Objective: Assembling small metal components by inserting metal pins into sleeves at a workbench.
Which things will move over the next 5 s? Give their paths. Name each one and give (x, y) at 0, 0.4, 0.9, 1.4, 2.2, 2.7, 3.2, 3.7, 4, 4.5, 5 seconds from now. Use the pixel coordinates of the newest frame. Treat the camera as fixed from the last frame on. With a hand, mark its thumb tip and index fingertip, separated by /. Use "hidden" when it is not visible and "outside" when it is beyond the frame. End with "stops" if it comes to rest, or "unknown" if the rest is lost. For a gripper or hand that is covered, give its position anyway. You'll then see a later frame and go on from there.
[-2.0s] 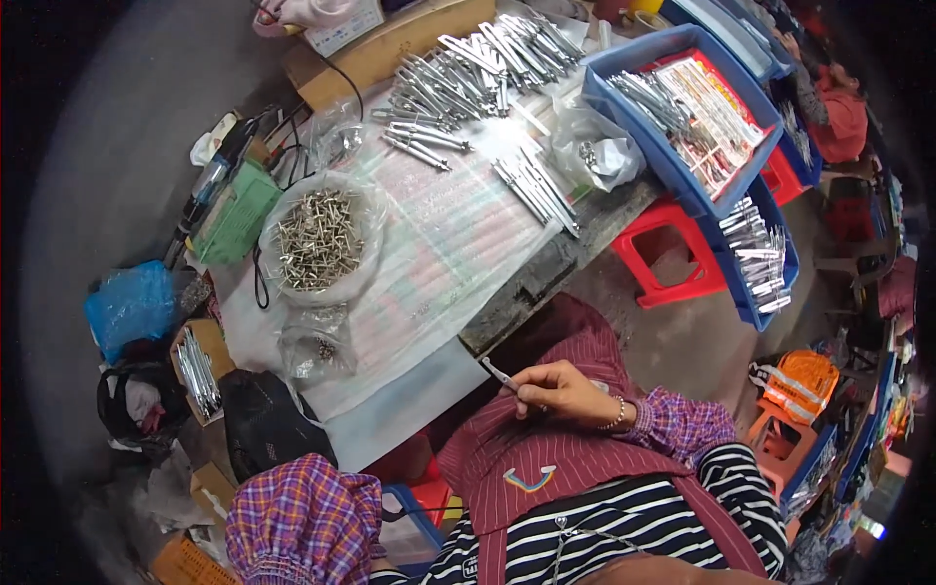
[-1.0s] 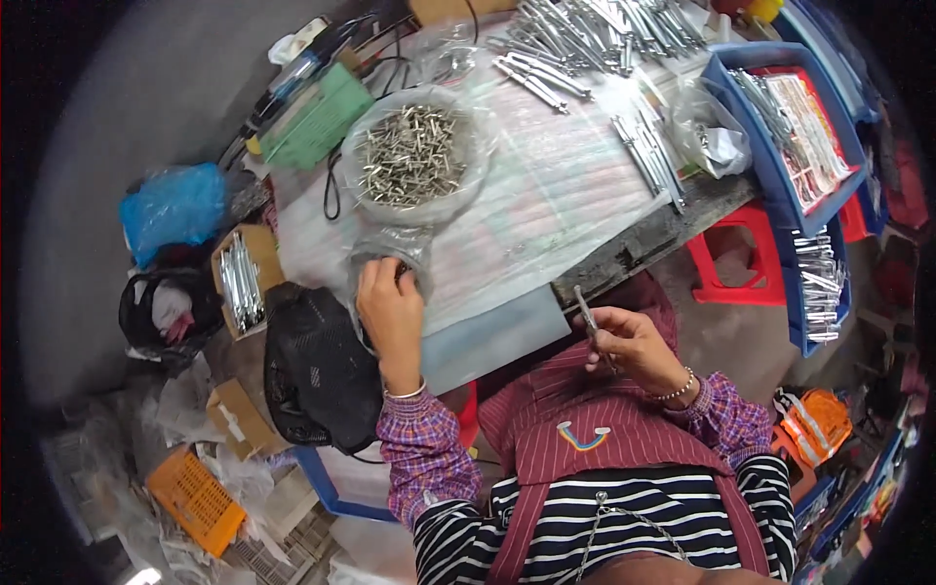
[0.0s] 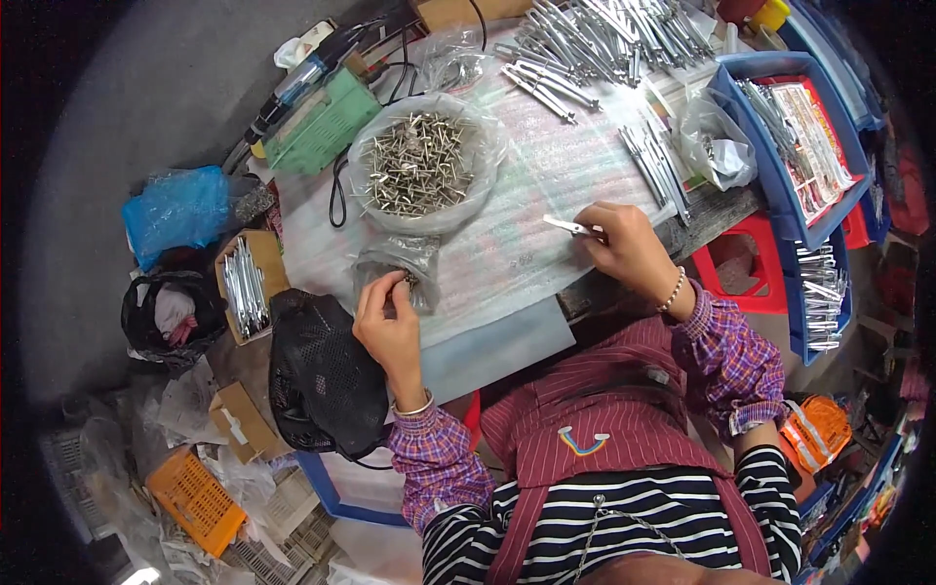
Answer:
flat silver metal bar: (579, 230) (601, 293) (604, 320) (611, 318) (609, 318) (610, 319) (612, 308) (606, 305) (609, 319) (588, 361) (586, 375)
small metal washer: hidden (452, 301) (551, 332) (566, 332) (575, 341) (577, 343) (573, 322) (573, 318) (570, 323) (574, 347) (581, 360)
left hand: (400, 284)/(397, 276) (449, 298)/(449, 292) (544, 326)/(545, 319) (557, 332)/(558, 319) (571, 347)/(568, 335) (572, 345)/(574, 333) (568, 328)/(571, 319) (567, 325)/(568, 313) (565, 327)/(568, 317) (570, 346)/(573, 341) (577, 359)/(580, 354)
right hand: (586, 238)/(586, 230) (581, 307)/(572, 304) (587, 322)/(580, 329) (588, 330)/(580, 328) (583, 340)/(578, 329) (586, 338)/(578, 327) (609, 317)/(583, 311) (608, 320)/(585, 305) (607, 341)/(594, 321) (609, 361)/(606, 348) (610, 376)/(603, 360)

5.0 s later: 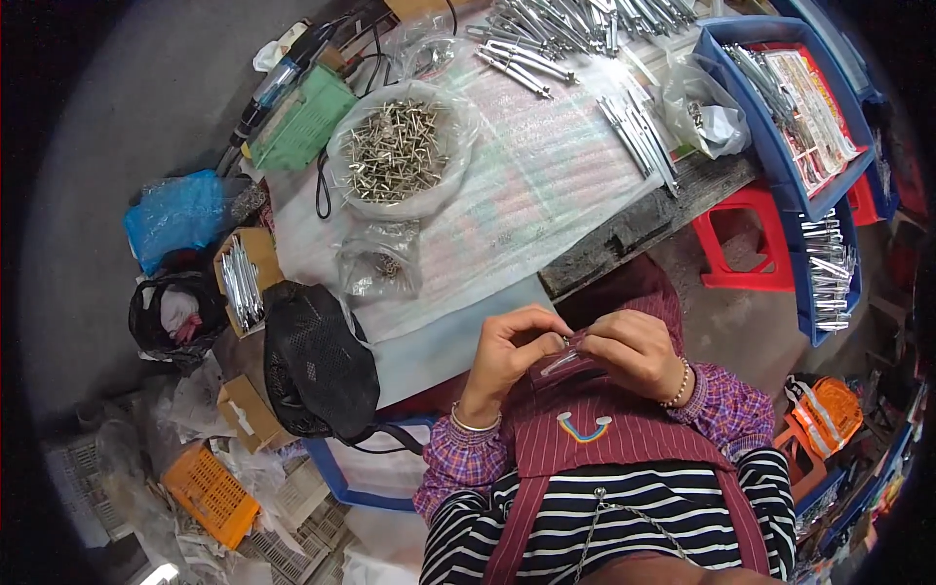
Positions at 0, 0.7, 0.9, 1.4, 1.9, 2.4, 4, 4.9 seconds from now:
flat silver metal bar: (570, 357) (572, 349) (578, 344) (578, 341) (583, 333) (580, 339) (577, 341) (574, 365)
small metal washer: (566, 342) (567, 330) (577, 326) (577, 320) hidden hidden (566, 320) (570, 356)
left hand: (562, 341)/(565, 336) (561, 331)/(566, 328) (569, 328)/(575, 321) (571, 323)/(576, 316) (573, 316)/(578, 308) (568, 316)/(572, 310) (560, 321)/(566, 318) (561, 354)/(567, 350)
right hand: (597, 358)/(587, 341) (599, 353)/(592, 334) (601, 344)/(595, 331) (599, 340)/(594, 330) (606, 330)/(599, 323) (602, 333)/(594, 329) (606, 341)/(597, 326) (605, 370)/(595, 351)

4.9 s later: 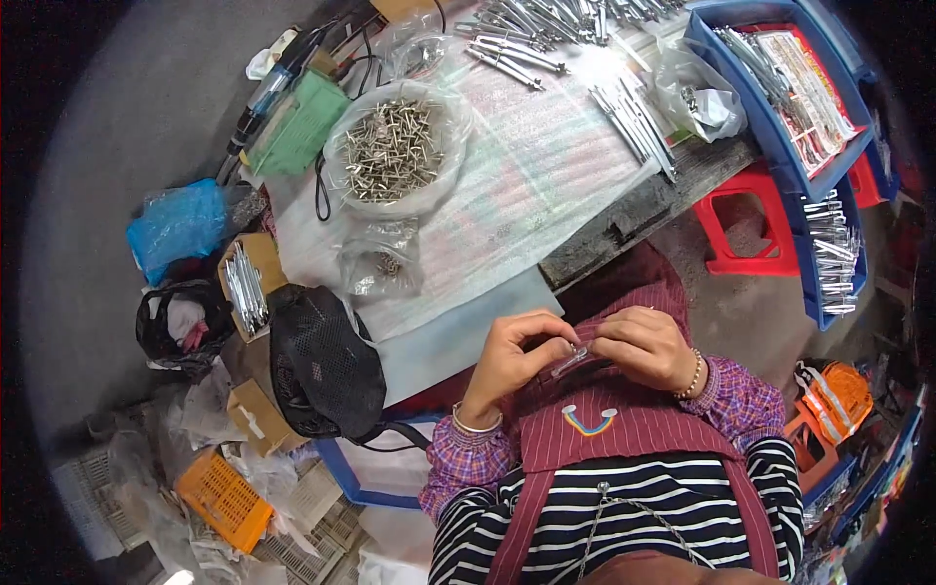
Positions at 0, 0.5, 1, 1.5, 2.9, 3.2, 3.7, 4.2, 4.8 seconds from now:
flat silver metal bar: (578, 357) (571, 364) (574, 349) (585, 340) (584, 335) (588, 335) (569, 354) stops
left hand: (565, 346)/(571, 342) (568, 353)/(573, 348) (563, 344)/(570, 341) (580, 334)/(585, 327) (579, 335)/(587, 329) (584, 335)/(588, 328) (561, 346)/(567, 344) (564, 349)/(571, 344) (559, 344)/(563, 344)
right hand: (610, 361)/(599, 342) (608, 366)/(594, 347) (599, 344)/(597, 333) (608, 334)/(602, 324) (608, 322)/(597, 318) (613, 326)/(603, 321) (601, 353)/(590, 335) stops

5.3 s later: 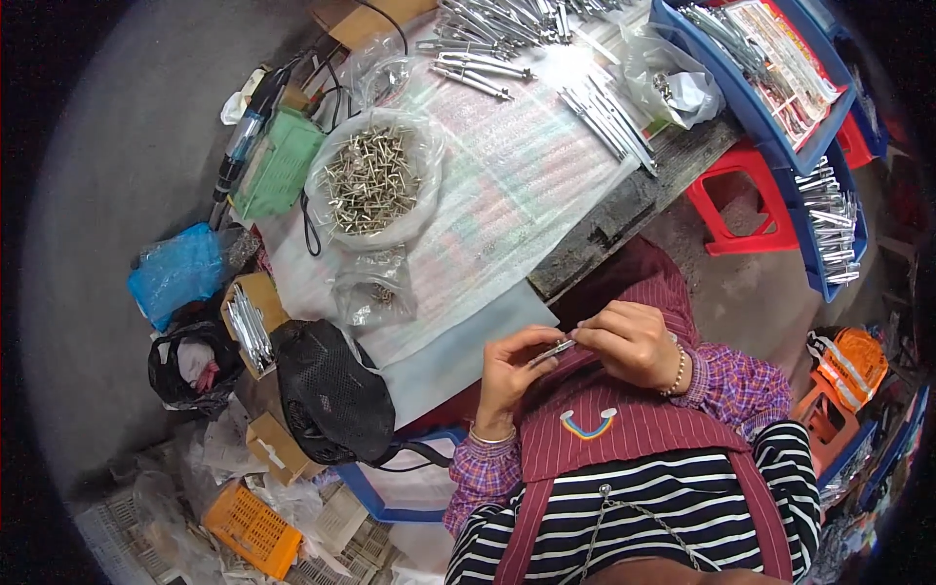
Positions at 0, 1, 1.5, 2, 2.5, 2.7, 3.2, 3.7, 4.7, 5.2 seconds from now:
flat silver metal bar: (559, 350) (550, 348) (522, 356) (504, 346) (477, 332) (503, 328) (510, 345) (526, 338) (548, 324) (508, 332)
short metal pin: hidden hidden hidden hidden (483, 279) (531, 330) (536, 346) (535, 334) (558, 312) (519, 318)
left hand: (557, 358)/(559, 338) (536, 340)/(538, 334) (508, 346)/(513, 338) (488, 336)/(491, 328) (487, 326)/(490, 319) (507, 324)/(510, 316) (520, 340)/(519, 331) (521, 338)/(521, 330) (544, 329)/(545, 310) (530, 316)/(527, 316)
right hand: (596, 349)/(583, 334) (577, 339)/(570, 326) (452, 174)/(429, 173) (430, 177)/(426, 177) (499, 283)/(490, 265) (550, 339)/(540, 315) (555, 357)/(547, 338) (564, 357)/(550, 338) (568, 329)/(557, 313) (591, 143)/(596, 117)

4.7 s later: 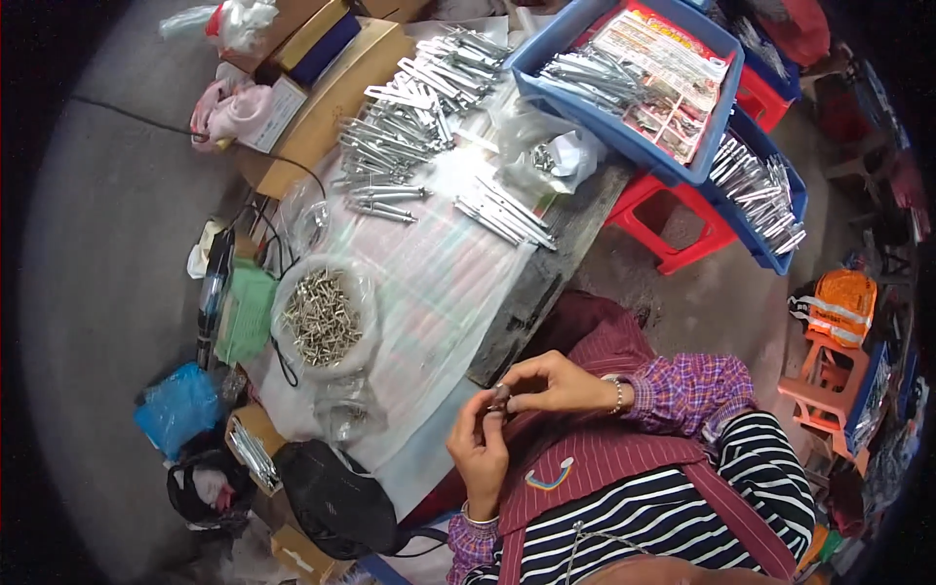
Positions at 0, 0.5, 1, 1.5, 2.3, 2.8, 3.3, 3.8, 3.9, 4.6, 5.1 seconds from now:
flat silver metal bar: (496, 407) (464, 421) (450, 414) (477, 311) (520, 148) (373, 394) (411, 432) (430, 403) (428, 398) (451, 385) (470, 384)
short metal pin: (502, 395) (470, 407) (458, 401) hidden hidden (361, 381) (398, 420) (415, 391) (422, 391) (447, 379) (467, 378)
flat silver metal bar: hidden hidden (464, 201) (591, 261) (575, 331) (518, 332) (462, 322) (475, 310) (493, 326) (510, 349) (524, 348)
small metal fitting: hidden hidden hidden hidden hidden (392, 358) (424, 403) (448, 377) (458, 376) (488, 375) (505, 370)
left hand: (494, 412)/(491, 395) (479, 404)/(478, 403) (459, 398)/(459, 391) (523, 174)/(521, 161) (526, 148)/(518, 144) (384, 367)/(383, 354) (421, 407)/(418, 396) (441, 381)/(439, 371) (449, 379)/(446, 370) (479, 372)/(476, 361) (499, 373)/(495, 361)
right hand: (512, 408)/(501, 396) (498, 234)/(495, 209) (482, 217)/(486, 213) (585, 270)/(574, 267) (575, 343)/(563, 338) (530, 338)/(521, 324) (477, 319)/(474, 314) (478, 339)/(473, 331) (487, 351)/(485, 342) (508, 372)/(498, 365) (525, 373)/(519, 370)

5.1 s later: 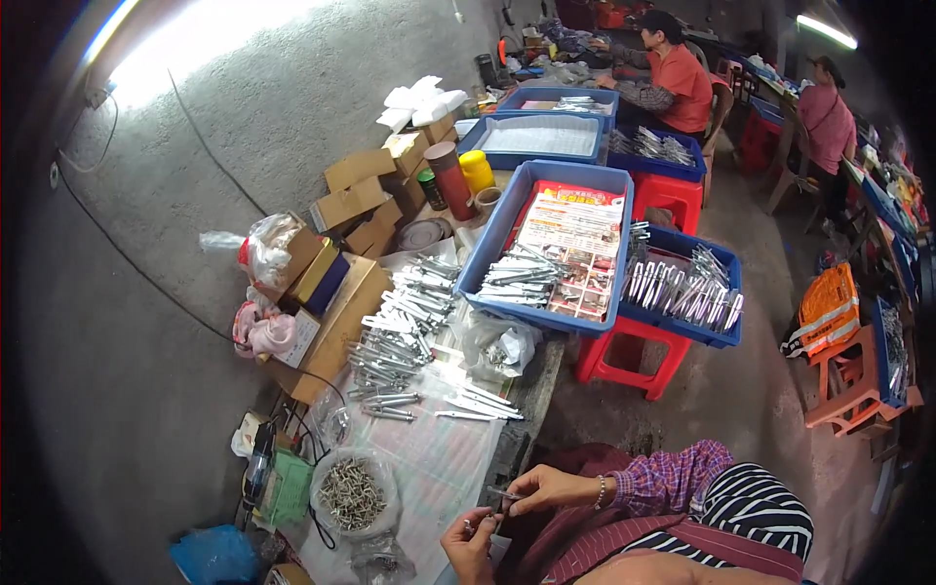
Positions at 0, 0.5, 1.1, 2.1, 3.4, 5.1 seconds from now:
flat silver metal bar: (471, 528) hidden hidden hidden hidden outside
flat silver metal bar: (507, 494) (519, 487) (514, 494) (517, 500) (520, 508) (534, 510)
left hand: (492, 516)/(488, 508) (499, 508)/(495, 499) (490, 518)/(486, 510) (486, 527)/(482, 520) (484, 538)/(481, 530) outside
right hand: (512, 511)/(509, 511) (525, 499)/(525, 496) (522, 501)/(517, 499) (524, 504)/(519, 503) (526, 511)/(527, 512) (542, 521)/(537, 519)

